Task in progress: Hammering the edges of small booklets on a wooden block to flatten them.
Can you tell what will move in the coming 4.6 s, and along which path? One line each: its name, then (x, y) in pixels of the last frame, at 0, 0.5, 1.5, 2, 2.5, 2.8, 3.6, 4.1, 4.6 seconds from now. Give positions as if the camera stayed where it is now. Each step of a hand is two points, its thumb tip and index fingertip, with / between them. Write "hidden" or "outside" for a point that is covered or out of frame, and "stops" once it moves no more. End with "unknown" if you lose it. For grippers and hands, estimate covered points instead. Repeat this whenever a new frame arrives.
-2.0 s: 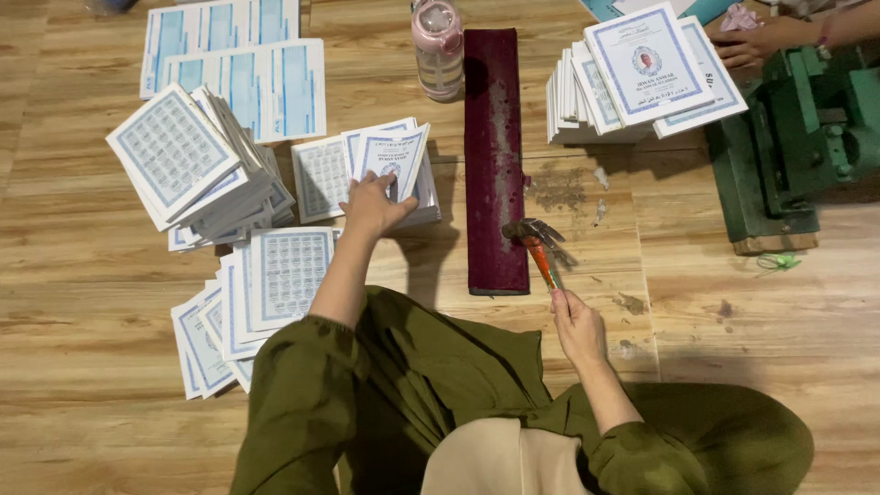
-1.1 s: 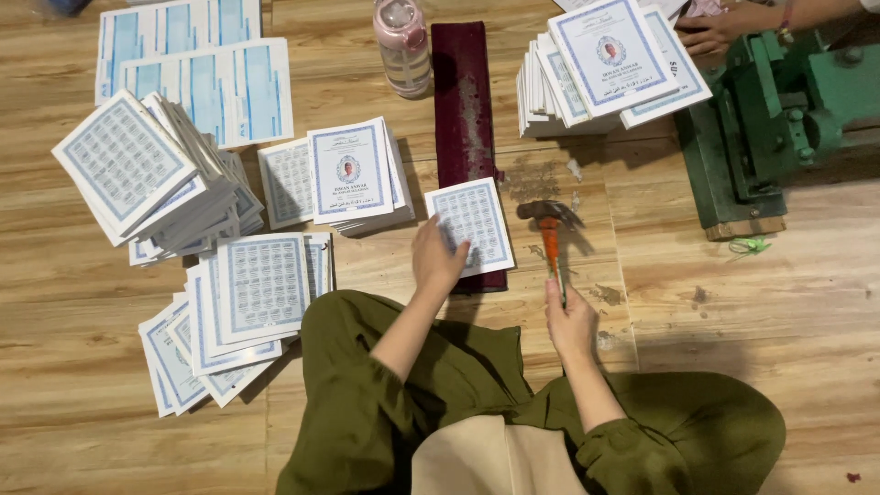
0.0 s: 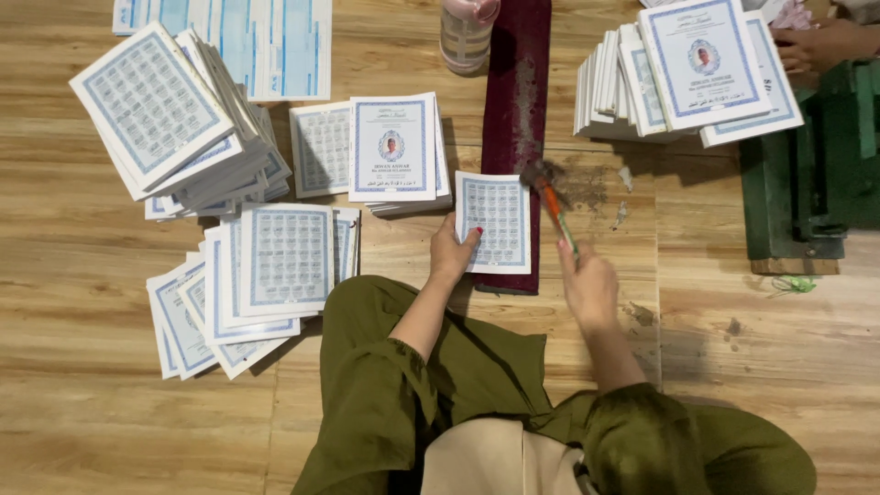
claw hammer with orange handle: (555, 210) (576, 204) (603, 247) (560, 271) (678, 262) (574, 260) (577, 254) (596, 247) (556, 230)
white booklet with blue border: (492, 223) (493, 218) (492, 205) (489, 207) (510, 219) (500, 231) (497, 207) stops
left hand: (482, 230)/(470, 219) (483, 224)/(472, 216) (480, 211)/(469, 205) (475, 215)/(465, 209) (481, 224)/(480, 189) (472, 241)/(477, 249) (488, 228)/(466, 203) stops
right hand: (558, 249)/(564, 267) (586, 242)/(580, 265) (600, 286)/(587, 309) (568, 307)/(575, 313) (668, 298)/(637, 311) (583, 300)/(576, 322) (586, 295)/(582, 308) (593, 286)/(584, 304) (561, 263)/(565, 278)

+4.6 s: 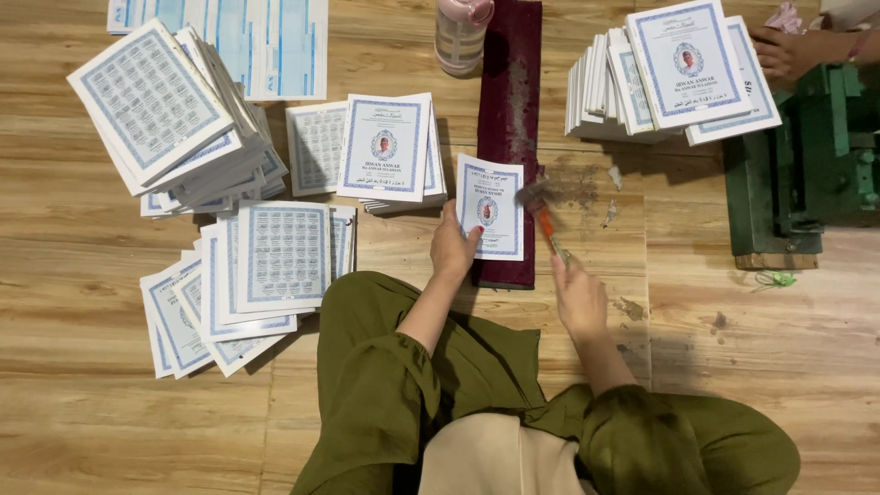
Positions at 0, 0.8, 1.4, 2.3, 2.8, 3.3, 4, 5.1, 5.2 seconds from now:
claw hammer with orange handle: (547, 227) (555, 205) (546, 192) (561, 261) (564, 256) (571, 230) (579, 222) (543, 223) (546, 210)
right hand: (552, 259)/(556, 274) (555, 239)/(554, 264) (558, 228)/(556, 251) (567, 297)/(569, 307) (583, 287)/(586, 310) (572, 272)/(562, 292) (579, 261)/(561, 278) (549, 258)/(550, 274) (559, 246)/(554, 267)

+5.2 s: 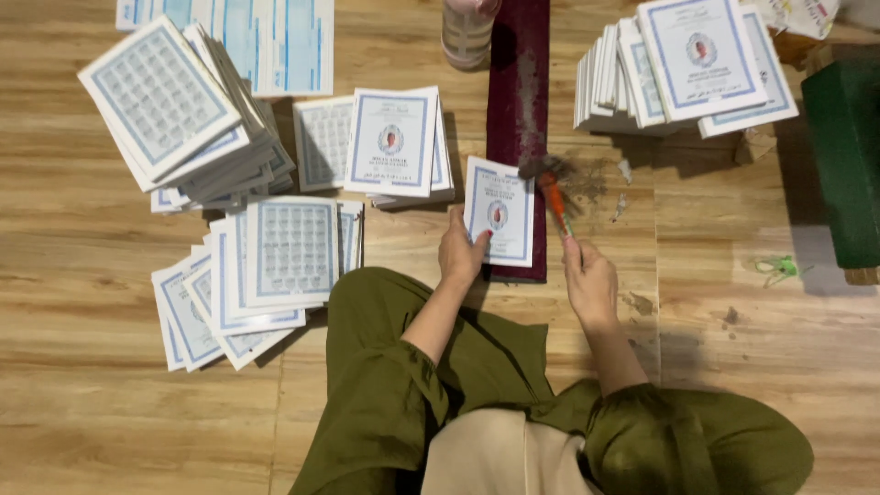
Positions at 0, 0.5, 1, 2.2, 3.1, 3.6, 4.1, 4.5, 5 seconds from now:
claw hammer with orange handle: (555, 203) (572, 233) (561, 246) (561, 232) (560, 191) (572, 234) (564, 226) (571, 233) (567, 251)
white booklet with blue border: (499, 212) (498, 210) (494, 210) (499, 212) (502, 212) (497, 199) (497, 198) (497, 195) (499, 190)
right hand: (569, 239)/(563, 261) (572, 270)/(568, 291) (560, 284)/(567, 299) (568, 264)/(571, 287) (568, 229)/(568, 250) (569, 275)/(562, 290) (578, 264)/(576, 283) (581, 272)/(576, 295) (568, 288)/(568, 304)

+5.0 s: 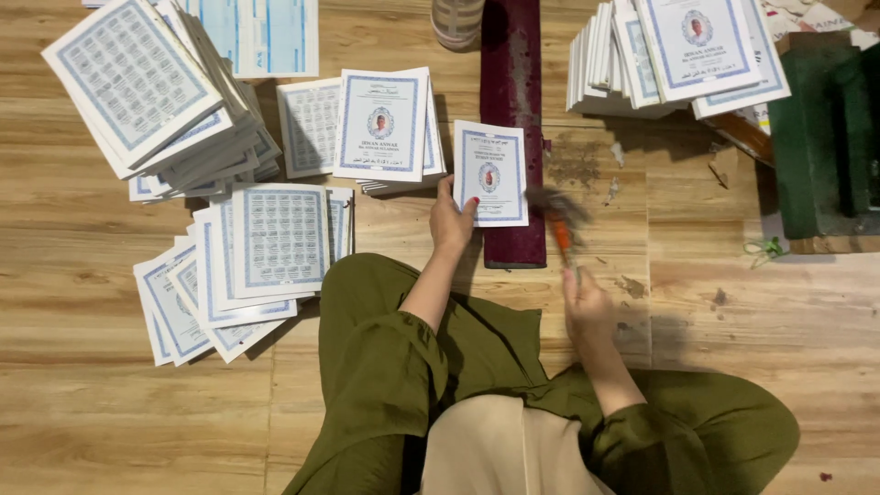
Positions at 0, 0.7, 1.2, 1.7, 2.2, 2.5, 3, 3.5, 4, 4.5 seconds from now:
claw hammer with orange handle: (561, 235) (576, 242) (562, 227) (609, 230) (565, 236) (533, 254) (612, 232) (557, 235) (560, 209) (569, 173)
white booklet with blue border: (491, 175) (491, 172) (487, 174) (474, 179) (230, 235) (275, 236) stops
white booklet with blue border: (381, 124) (381, 124) (381, 124) (381, 124) (381, 124) (380, 122) (491, 203) (490, 186) stops
left hand: (478, 202)/(458, 179) (478, 200)/(456, 176) (473, 201)/(454, 178) (451, 204)/(432, 174) (290, 185)/(260, 165) (363, 153)/(334, 154) (510, 156)/(519, 139) (469, 220)/(435, 202) (491, 208)/(452, 198) (482, 211)/(472, 200)
right hand: (562, 272)/(562, 289) (577, 274)/(572, 296) (579, 261)/(574, 287) (609, 265)/(597, 294) (571, 272)/(565, 293) (547, 286)/(550, 303) (606, 270)/(589, 292) (564, 268)/(561, 289) (571, 252)/(562, 276) (572, 209)/(571, 231)

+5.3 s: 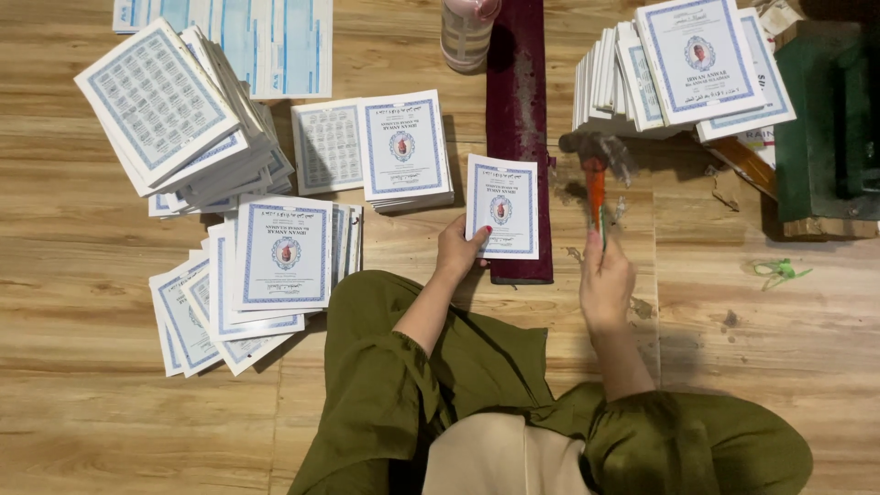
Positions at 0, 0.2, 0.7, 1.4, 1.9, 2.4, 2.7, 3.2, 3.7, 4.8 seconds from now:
claw hammer with orange handle: (595, 193) (557, 213) (585, 211) (599, 222) (568, 247) (593, 240) (571, 243) (563, 261) (612, 242) (578, 226)
white booklet with blue border: (502, 208) (501, 207) (501, 208) (502, 208) (501, 201) (501, 198) (496, 194) (497, 193) (507, 189) (507, 231)
left hand: (490, 228)/(484, 222) (489, 229)/(483, 224) (491, 230)/(483, 223) (492, 230)/(484, 223) (491, 222)/(479, 210) (490, 218)/(482, 211) (486, 218)/(475, 207) (487, 215)/(476, 206) (484, 215)/(477, 200) (498, 241)/(489, 237)
right hand: (591, 237)/(581, 260) (569, 248)/(574, 270) (582, 253)/(576, 271) (597, 265)/(588, 290) (576, 281)/(580, 299) (594, 279)/(596, 296) (583, 281)/(585, 299) (575, 293)/(581, 312) (616, 277)/(605, 300) (580, 265)/(580, 288)

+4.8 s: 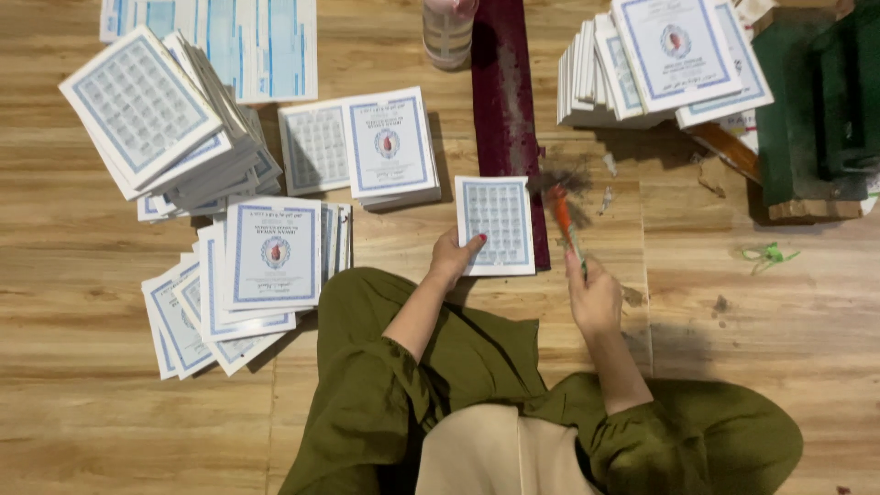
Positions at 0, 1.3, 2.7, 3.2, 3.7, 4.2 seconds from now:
claw hammer with orange handle: (564, 217) (578, 213) (545, 248) (568, 228) (574, 229) (547, 223)
white booklet with blue border: (495, 226) (488, 207) (481, 190) (481, 189) (492, 199) (490, 201)
left hand: (488, 236)/(479, 233) (478, 220)/(468, 213) (474, 219)/(467, 211) (475, 219)/(465, 209) (479, 226)/(473, 215) (478, 229)/(471, 218)
right hand: (567, 256)/(569, 279) (573, 257)/(574, 277) (554, 280)/(564, 300) (578, 267)/(577, 289) (575, 266)/(568, 290) (552, 260)/(560, 284)

